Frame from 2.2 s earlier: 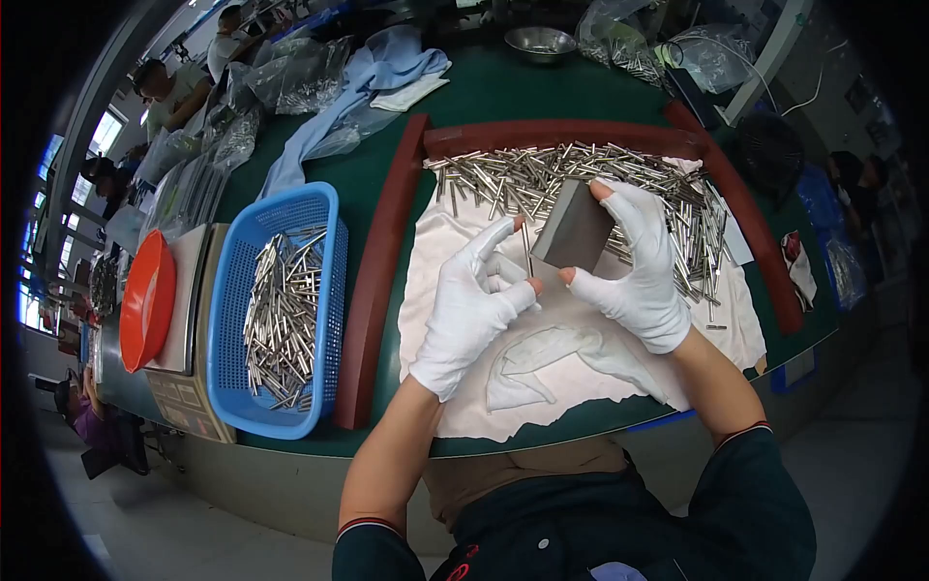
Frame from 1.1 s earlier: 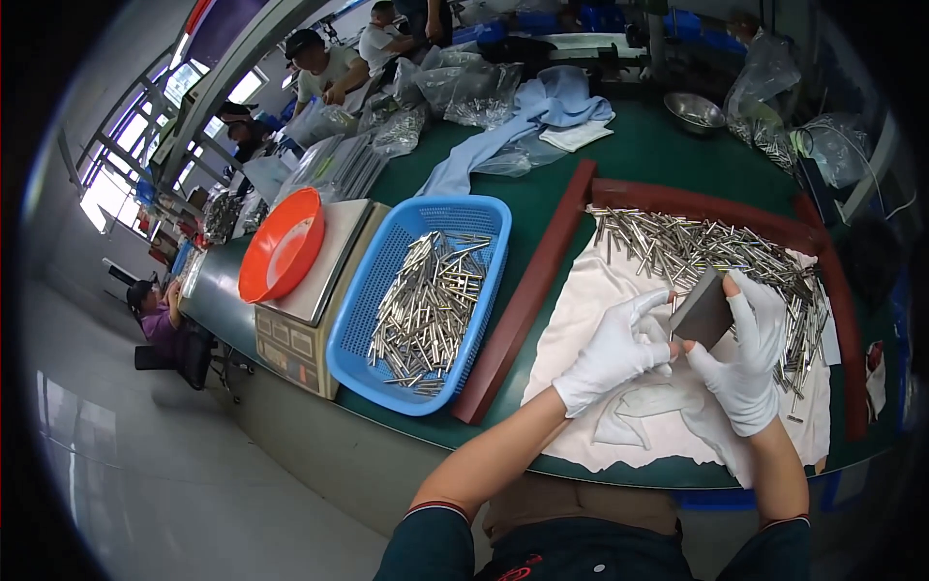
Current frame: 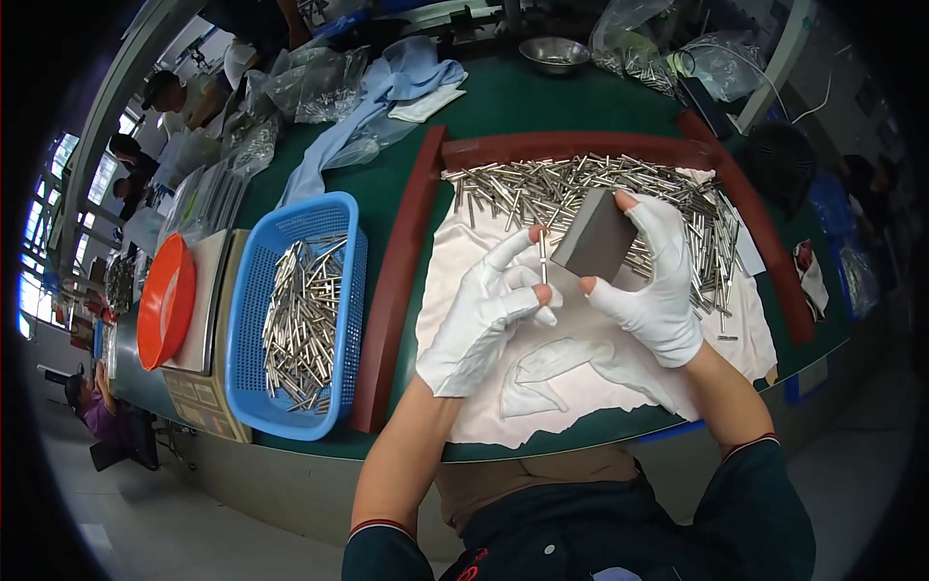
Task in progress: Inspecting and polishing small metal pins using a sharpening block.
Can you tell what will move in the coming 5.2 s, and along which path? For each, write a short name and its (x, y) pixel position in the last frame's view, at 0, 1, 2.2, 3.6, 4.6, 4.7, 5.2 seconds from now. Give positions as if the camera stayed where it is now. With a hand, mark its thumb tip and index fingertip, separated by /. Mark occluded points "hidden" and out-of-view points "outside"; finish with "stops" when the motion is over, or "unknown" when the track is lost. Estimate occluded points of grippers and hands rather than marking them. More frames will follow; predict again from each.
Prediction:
gray sharpening block: (595, 237) (636, 200) (628, 199) (652, 178) (586, 249) stops
small metal pin: (543, 259) (472, 240) (282, 341) hidden hidden hidden hidden
small metal pin: hidden hidden hidden (517, 202) (544, 271) (548, 273) (551, 276)
left hand: (546, 292)/(533, 233) (457, 272)/(454, 220) (263, 343)/(252, 331) (519, 224)/(506, 196) (547, 306)/(530, 244) (552, 310)/(535, 249) (554, 314)/(545, 256)
right hand: (586, 283)/(614, 195) (616, 233)/(665, 164) (611, 225)/(653, 166) (677, 176)/(654, 167) (582, 293)/(599, 203) stops

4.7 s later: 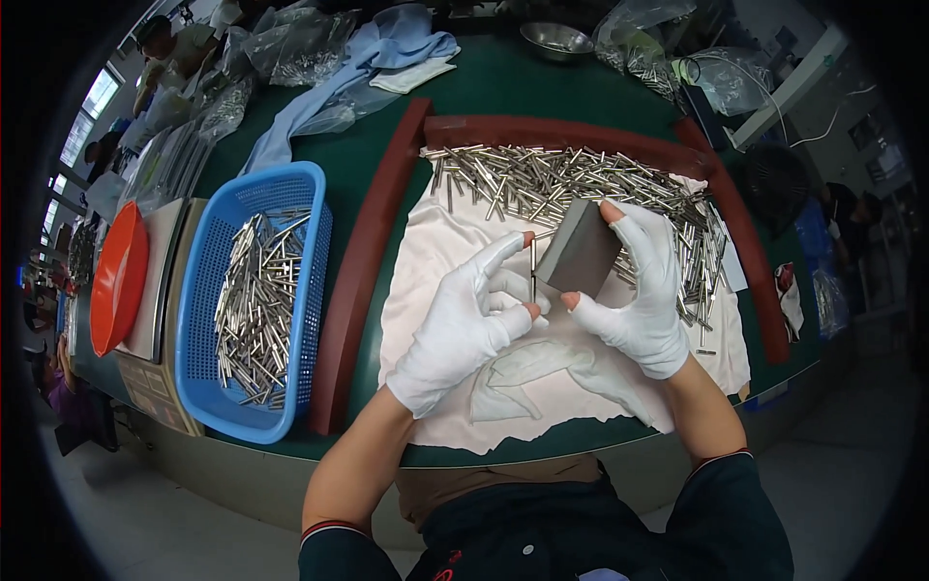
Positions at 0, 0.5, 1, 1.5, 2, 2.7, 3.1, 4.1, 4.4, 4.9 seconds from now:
small metal pin: (533, 270) (537, 274) (537, 271) (540, 288) (543, 298) (545, 302) (553, 304) (546, 281) (543, 279) (534, 279)
left hand: (536, 313)/(519, 242) (540, 318)/(530, 251) (547, 307)/(535, 244) (539, 319)/(539, 261) (543, 324)/(544, 266) (556, 326)/(549, 265) (555, 327)/(560, 264) (538, 318)/(548, 256) (541, 317)/(546, 255) (533, 311)/(539, 261)

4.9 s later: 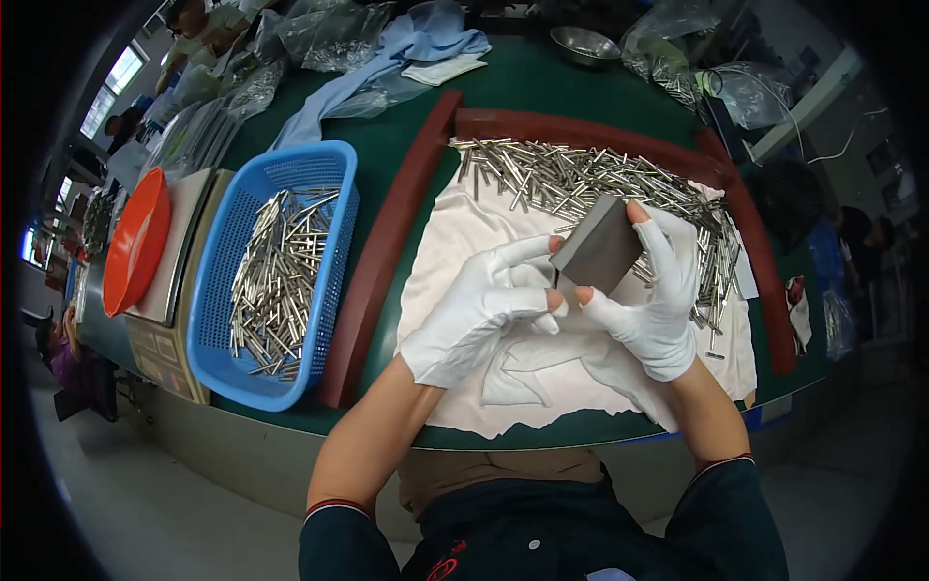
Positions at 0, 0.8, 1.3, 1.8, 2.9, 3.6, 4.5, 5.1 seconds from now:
gray sharpening block: (598, 245) (603, 252) (622, 239) (603, 246) (597, 251) stops
left hand: (554, 299)/(561, 255) (554, 296)/(554, 245) (553, 300)/(547, 236) (551, 298)/(555, 241) (557, 297)/(552, 238) (565, 306)/(554, 244) (563, 306)/(552, 239) (560, 308)/(553, 236)
right hand: (578, 290)/(629, 201) (577, 294)/(633, 210) (595, 276)/(651, 197) (584, 289)/(629, 205) (584, 289)/(627, 213) (577, 295)/(630, 240) (585, 288)/(636, 236) (580, 294)/(633, 231)

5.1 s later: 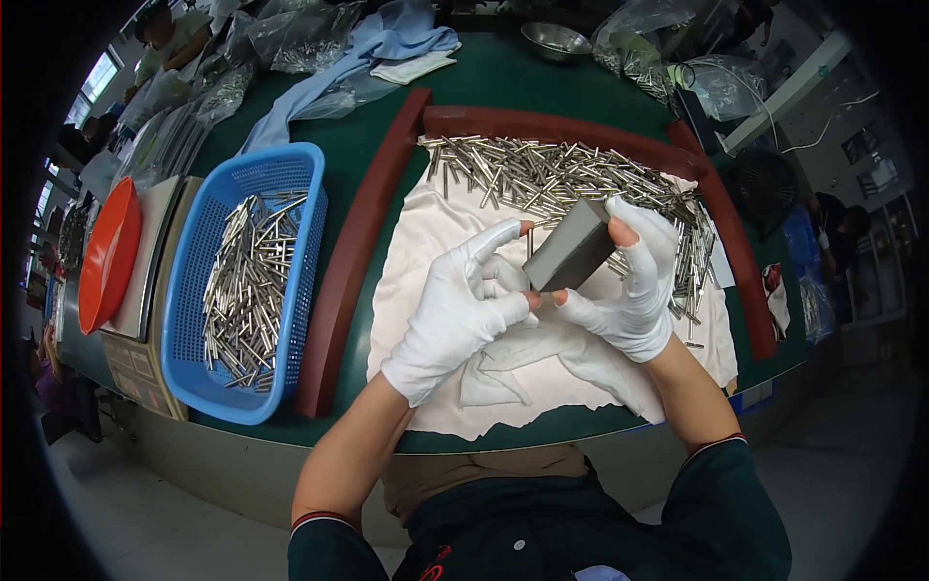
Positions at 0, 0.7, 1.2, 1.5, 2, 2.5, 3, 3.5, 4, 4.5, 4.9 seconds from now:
gray sharpening block: (570, 248) (582, 239) (568, 243) (569, 245) (578, 239) (566, 235) (586, 241) (597, 225) (604, 225) (583, 234) (566, 241)
right hand: (552, 288)/(604, 222) (559, 286)/(609, 201) (555, 294)/(597, 201) (557, 292)/(594, 203) (564, 287)/(599, 197) (547, 283)/(589, 190) (567, 280)/(614, 199) (580, 263)/(629, 188) (582, 263)/(634, 188) (560, 273)/(613, 191) (548, 284)/(591, 195)

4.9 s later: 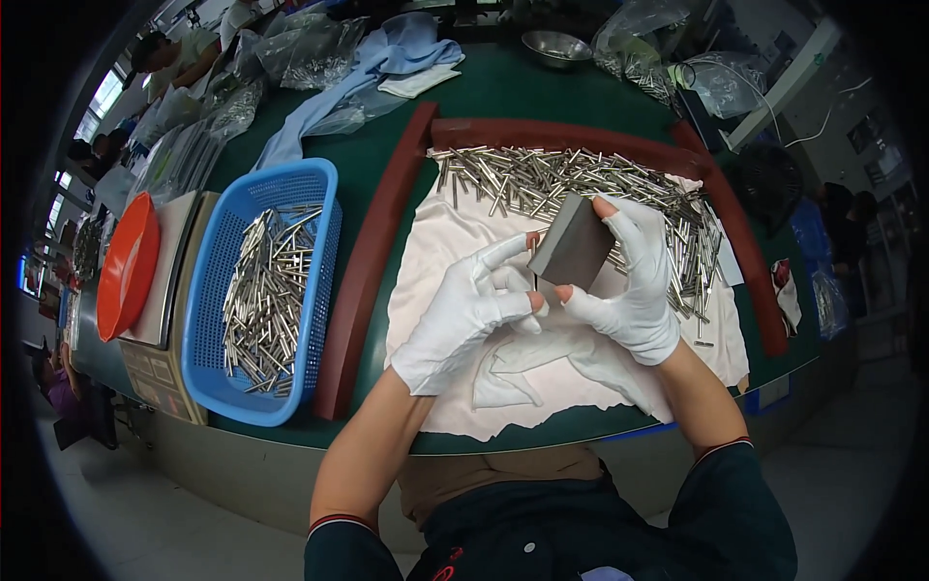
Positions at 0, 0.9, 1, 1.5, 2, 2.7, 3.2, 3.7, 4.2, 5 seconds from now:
gray sharpening block: (572, 244) (603, 226) (594, 234) (583, 242) (577, 246) (570, 246) (576, 245) (581, 250) (586, 241) (578, 248)
left hand: (543, 301)/(530, 242) (539, 301)/(527, 236) (542, 299)/(526, 233) (538, 298)/(523, 235) (542, 303)/(532, 242) (543, 302)/(539, 252) (546, 305)/(541, 251) (548, 303)/(541, 257) (527, 292)/(522, 230) (536, 299)/(526, 240)
right hand: (557, 287)/(593, 199) (580, 271)/(622, 190) (579, 273)/(620, 190) (570, 286)/(604, 197) (561, 289)/(596, 201) (559, 291)/(592, 201) (562, 287)/(599, 197) (556, 295)/(600, 204) (572, 284)/(609, 194) (565, 293)/(597, 204)

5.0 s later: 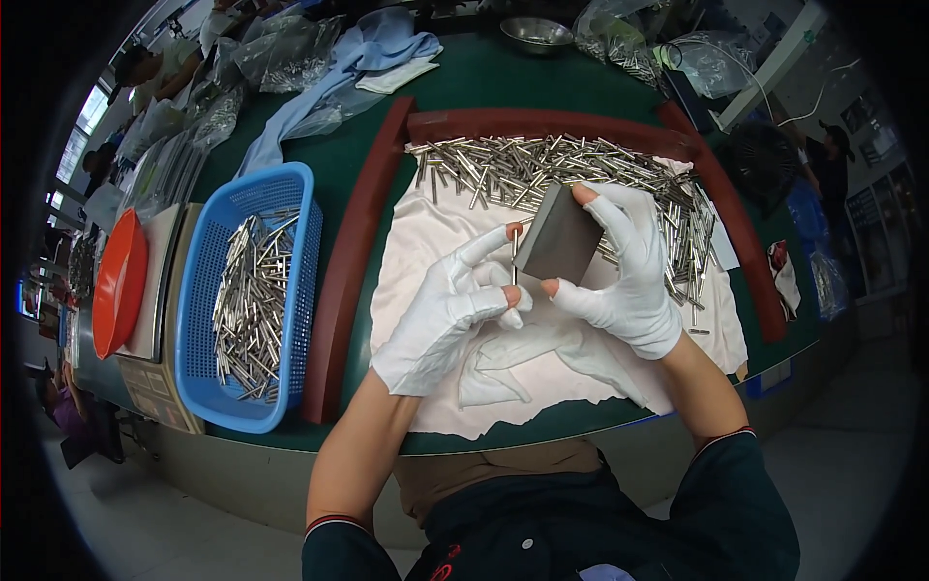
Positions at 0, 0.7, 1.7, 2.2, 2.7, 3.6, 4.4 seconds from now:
gray sharpening block: (559, 237) (559, 235) (556, 233) (558, 245) (552, 247) (629, 184) (640, 181)
small metal pin: (514, 257) (520, 263) (518, 260) (520, 276) (516, 259) (493, 251) (427, 240)
left hand: (517, 293)/(508, 231) (524, 302)/(514, 238) (516, 297)/(505, 233) (523, 310)/(519, 246) (523, 298)/(507, 238) (499, 286)/(478, 222) (395, 240)/(395, 230)
right hand: (549, 284)/(576, 189) (554, 281)/(569, 188) (550, 280)/(570, 189) (556, 290)/(565, 197) (545, 286)/(569, 208) (598, 217)/(657, 153) (608, 212)/(670, 149)

